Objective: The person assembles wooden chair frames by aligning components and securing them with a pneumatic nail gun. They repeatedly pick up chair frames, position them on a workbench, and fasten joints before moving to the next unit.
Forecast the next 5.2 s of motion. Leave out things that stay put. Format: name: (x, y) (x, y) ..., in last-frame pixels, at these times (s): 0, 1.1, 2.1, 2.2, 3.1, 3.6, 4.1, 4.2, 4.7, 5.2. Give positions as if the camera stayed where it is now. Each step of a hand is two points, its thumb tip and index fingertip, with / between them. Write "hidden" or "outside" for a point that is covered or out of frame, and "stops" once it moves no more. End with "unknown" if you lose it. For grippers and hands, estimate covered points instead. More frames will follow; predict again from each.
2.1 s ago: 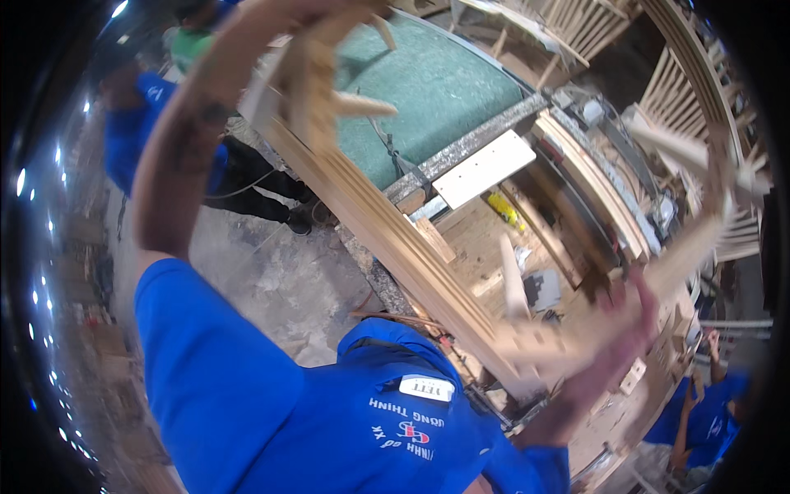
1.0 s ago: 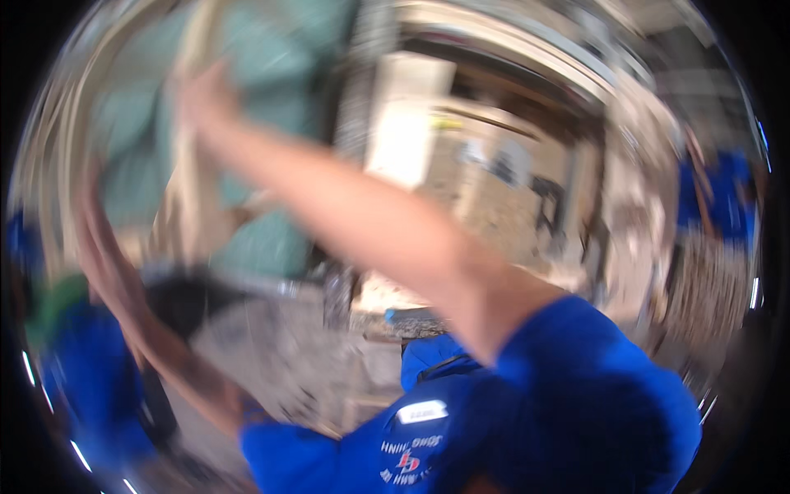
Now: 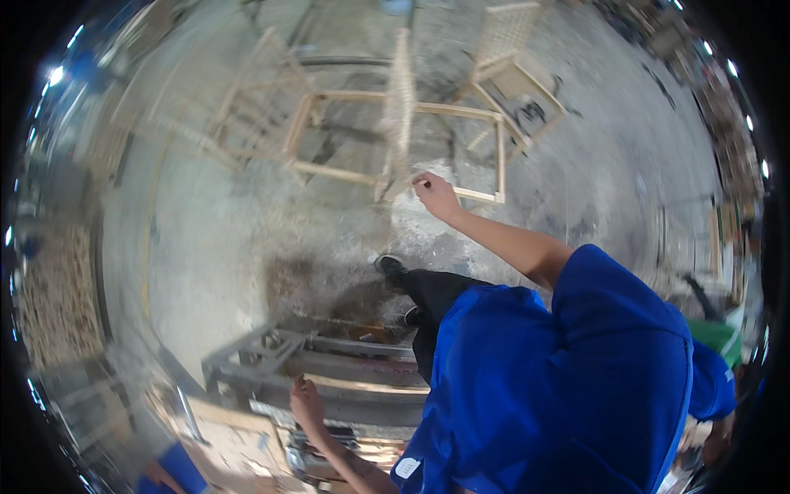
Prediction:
wooden spindle-back chair frame: (432, 142) (449, 133) outside hidden outside (403, 485) (414, 486) (415, 484) outside (413, 483)
left hand: (310, 380)/(303, 373) (435, 209)/(439, 210) unknown
right hand: (418, 188)/(417, 182) (495, 111)/(484, 105) unknown

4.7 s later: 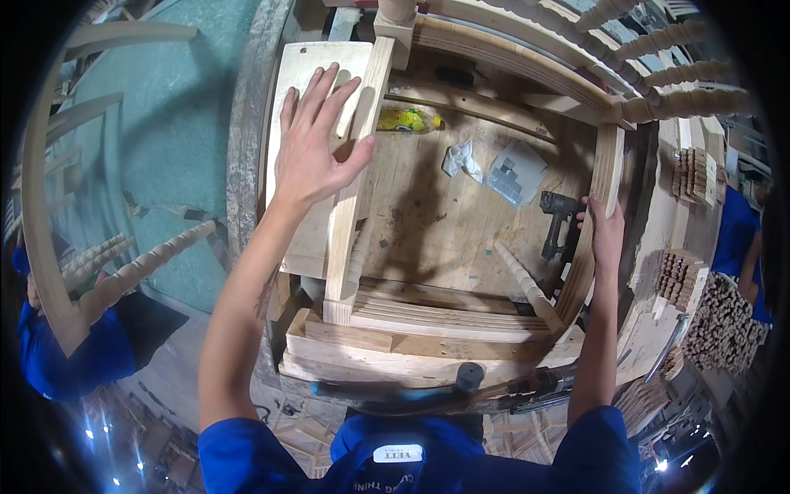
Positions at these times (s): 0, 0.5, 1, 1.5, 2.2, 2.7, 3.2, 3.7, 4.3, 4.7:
wooden spindle-back chair frame: (475, 185) (467, 234) (487, 213) stops
blue-handled mallet: (413, 394) (413, 394) (413, 394) (451, 361) (386, 268) (538, 182) (542, 347) (396, 347) (426, 366) (426, 366)
gray pneumatic nail gun with hose: (543, 385) (543, 385) (543, 385) (543, 385) (543, 385) (543, 385) (543, 385) (564, 365) (657, 431) (694, 395)
small wooden corner brace: hidden hidden hidden hidden hidden hidden hidden (704, 327) (704, 327) (689, 272)
left hand: (364, 140)/(355, 81) (349, 126)/(342, 75) (371, 397)/(361, 378) (404, 396)/(388, 380) (366, 376)/(355, 363) (226, 370)/(204, 361) (427, 375)/(428, 348) (386, 372)/(381, 352) (641, 304)/(649, 270) (681, 280)/(680, 254)
right hand: (595, 193)/(593, 191) (605, 190)/(605, 187) (484, 432)/(480, 429) (476, 371)/(471, 358) (464, 354)/(460, 319) (446, 220)/(448, 217) (517, 390)/(520, 379) (565, 375)/(562, 373) (656, 428)/(650, 430) (688, 401)/(701, 394)

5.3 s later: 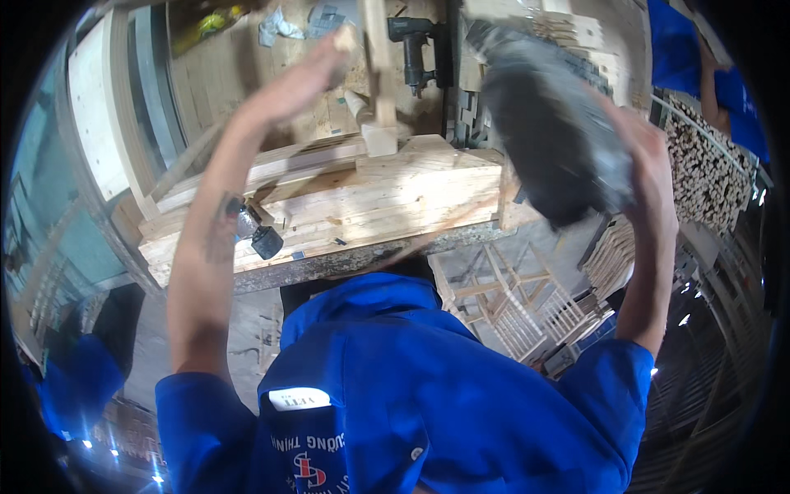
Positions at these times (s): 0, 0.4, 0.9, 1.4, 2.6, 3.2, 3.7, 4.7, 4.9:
gray pneumatic nail gun with hose: (549, 123) (495, 99) (438, 70) (499, 152) (485, 174) (382, 88) (345, 68) (453, 203) (434, 234)
small wooden corner brace: (344, 43) (365, 109) (363, 109) (349, 124) (359, 111) (372, 114) (357, 124) (351, 122) (349, 122)
small wooden corner brace: hidden hidden hidden hidden hidden hidden hidden (591, 63) (578, 73)
left hand: (359, 50)/(345, 26) (372, 124)/(370, 97) (366, 129)/(368, 101) (367, 112)/(374, 105) (361, 124)/(361, 105) (375, 134)/(368, 118) (354, 152)/(344, 131) (580, 84)/(577, 58) (545, 96)/(527, 50)
right hand: (585, 146)/(581, 97) (495, 137)/(522, 142) (381, 34)/(391, 29) (366, 56)/(385, 44) (443, 127)/(472, 129) (363, 75)/(382, 77) (339, 69)/(341, 59) (414, 219)/(466, 205) (514, 179)/(531, 155)

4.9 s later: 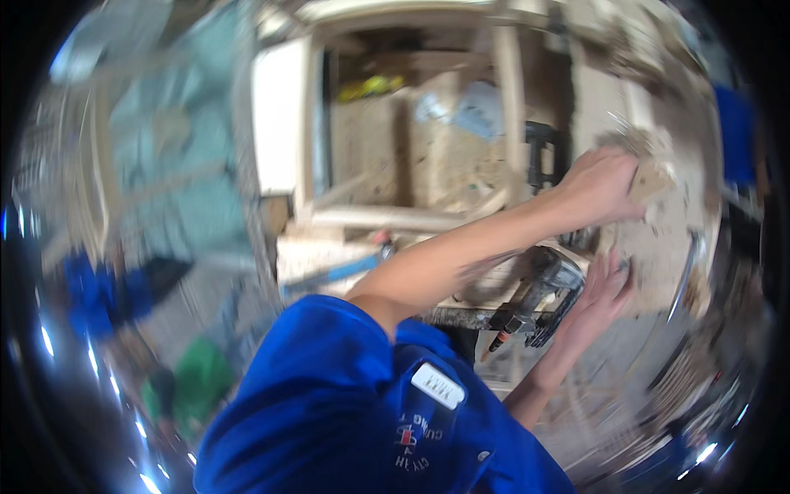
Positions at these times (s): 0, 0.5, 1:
small wooden corner brace: (649, 180) (337, 191) (334, 196)
left hand: (626, 200)/(617, 163) (306, 199)/(283, 183) (294, 195)/(279, 180)
right hand: (601, 264)/(615, 247) (330, 190)/(337, 168) (324, 186)/(327, 176)

